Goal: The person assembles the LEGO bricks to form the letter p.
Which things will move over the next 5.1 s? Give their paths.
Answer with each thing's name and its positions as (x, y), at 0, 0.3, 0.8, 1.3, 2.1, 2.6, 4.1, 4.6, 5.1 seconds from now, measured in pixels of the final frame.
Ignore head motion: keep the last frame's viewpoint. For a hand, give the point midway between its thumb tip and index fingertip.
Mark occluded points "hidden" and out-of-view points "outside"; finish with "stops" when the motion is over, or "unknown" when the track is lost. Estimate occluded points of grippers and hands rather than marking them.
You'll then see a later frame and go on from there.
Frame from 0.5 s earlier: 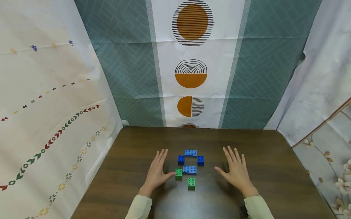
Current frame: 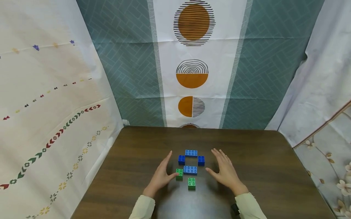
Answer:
green square brick: (179, 175) (179, 175) (179, 175) (179, 175) (179, 174) (179, 174) (185, 173) (187, 174) (188, 174)
left hand: (174, 163) (176, 166) (177, 170) (178, 172) (177, 173) (177, 173) (184, 173) (186, 174) (187, 174)
right hand: (208, 160) (201, 163) (194, 170) (191, 178) (191, 183) (190, 182) (191, 178) stops

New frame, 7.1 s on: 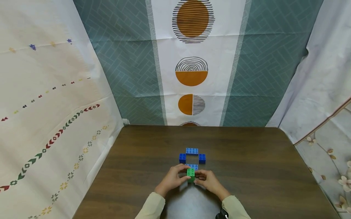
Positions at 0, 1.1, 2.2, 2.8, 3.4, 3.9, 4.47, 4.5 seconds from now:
light blue long brick: (192, 167) (192, 167) (192, 167) (196, 167) (199, 162) (196, 166) (194, 170) (194, 170)
right hand: (192, 178) (196, 168) (194, 169) (199, 168) (201, 163) (199, 166) (197, 170) (197, 170)

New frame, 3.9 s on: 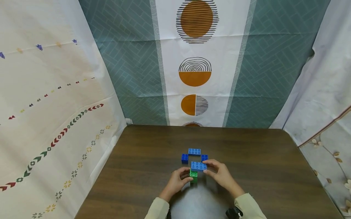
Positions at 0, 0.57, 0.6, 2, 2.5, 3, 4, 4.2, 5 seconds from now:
right hand: (202, 167) (199, 170) (199, 170) (195, 171) (196, 171) (195, 172) (191, 171) stops

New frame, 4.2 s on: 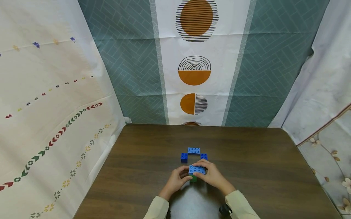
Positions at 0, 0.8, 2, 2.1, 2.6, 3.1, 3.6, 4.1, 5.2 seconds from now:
right hand: (191, 170) (190, 171) (191, 171) (191, 171) (193, 165) (194, 157) (188, 154) (185, 154) (183, 157)

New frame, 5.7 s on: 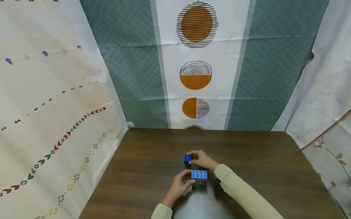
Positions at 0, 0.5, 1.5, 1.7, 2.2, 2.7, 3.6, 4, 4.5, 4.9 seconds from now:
dark blue square brick: (188, 160) (189, 158) (195, 160) (195, 161) (196, 165) (197, 168) stops
right hand: (186, 159) (187, 157) (193, 159) (194, 160) (195, 163) (195, 167) (194, 169) stops

